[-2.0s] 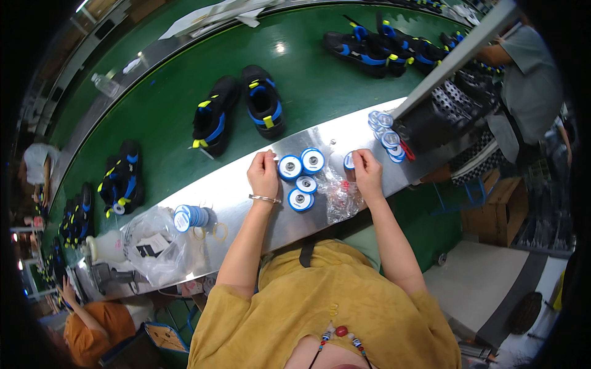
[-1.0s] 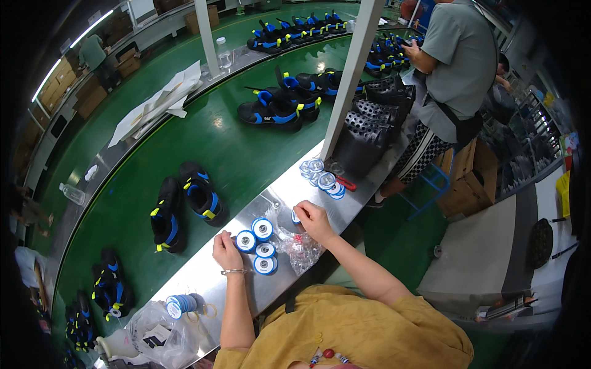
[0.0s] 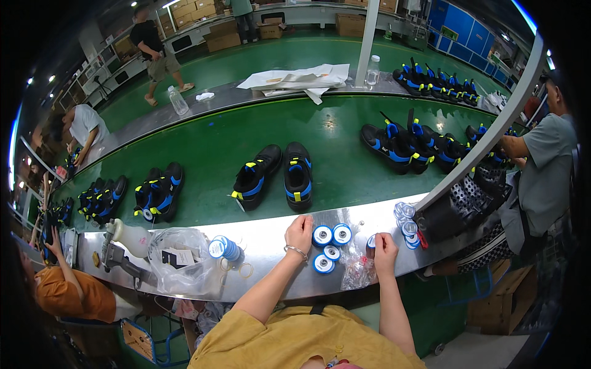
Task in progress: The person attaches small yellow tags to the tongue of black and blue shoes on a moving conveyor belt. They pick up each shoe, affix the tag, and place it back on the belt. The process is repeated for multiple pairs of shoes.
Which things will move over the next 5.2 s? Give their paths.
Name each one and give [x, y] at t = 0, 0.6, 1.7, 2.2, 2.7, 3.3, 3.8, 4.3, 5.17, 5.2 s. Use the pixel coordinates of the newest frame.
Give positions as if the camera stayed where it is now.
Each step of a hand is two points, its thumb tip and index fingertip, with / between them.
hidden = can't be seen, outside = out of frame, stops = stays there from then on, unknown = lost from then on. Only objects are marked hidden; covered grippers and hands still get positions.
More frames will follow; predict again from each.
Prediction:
right hand: [376, 236]/[376, 239] [376, 236]/[376, 238] [374, 234]/[374, 236] [375, 235]/[375, 237] [374, 235]/[374, 236] [373, 234]/[373, 236] [371, 232]/[372, 234] [371, 230]/[371, 232] [373, 221]/[371, 226] [372, 221]/[371, 225]

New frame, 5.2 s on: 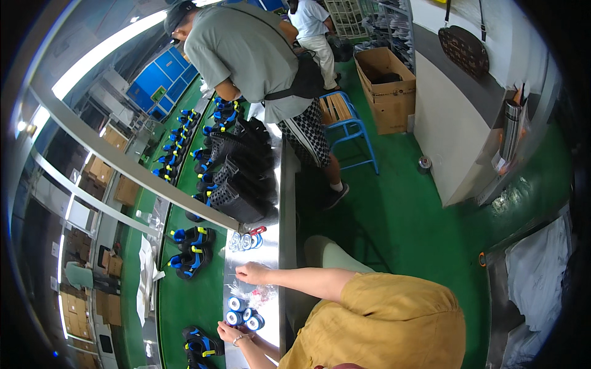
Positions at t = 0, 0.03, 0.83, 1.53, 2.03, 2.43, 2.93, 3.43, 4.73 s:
black and blue shoe with yellow tabs: [189, 263] [189, 263] [189, 263] [187, 271] [190, 283] [189, 286] [183, 292] stops
round blue and white hang tag: hidden hidden hidden [255, 277] [239, 283] [227, 288] [212, 294] [211, 296] [210, 307]
left hand: [218, 321]/[226, 322] [218, 321]/[225, 321] [202, 309]/[206, 311] [210, 261]/[202, 259] [213, 293]/[210, 291] [213, 290]/[213, 291] [204, 300]/[205, 299] [205, 292]/[206, 292] [208, 305]/[198, 299]
right hand: [237, 275]/[243, 276] [237, 275]/[242, 275] [240, 277]/[243, 277] [254, 275]/[255, 275] [223, 277]/[225, 276] [216, 281]/[218, 279] [208, 284]/[208, 284] [200, 285]/[200, 285] [203, 303]/[205, 301]

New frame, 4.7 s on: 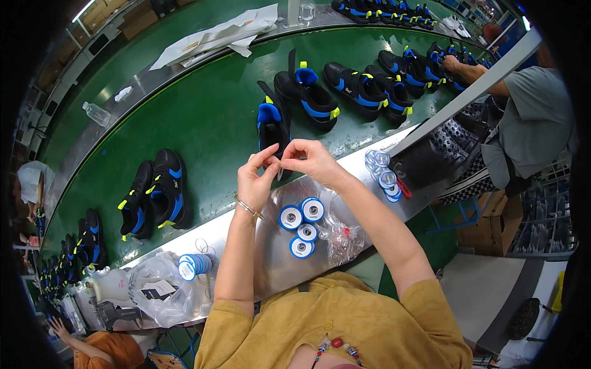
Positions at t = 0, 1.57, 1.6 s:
black and blue shoe with yellow tabs: [272, 127] [275, 139] [274, 140]
left hand: [278, 165]/[276, 146] [272, 132]/[271, 119] [271, 134]/[270, 121]
right hand: [282, 163]/[285, 162] [289, 132]/[288, 125] [288, 132]/[287, 124]

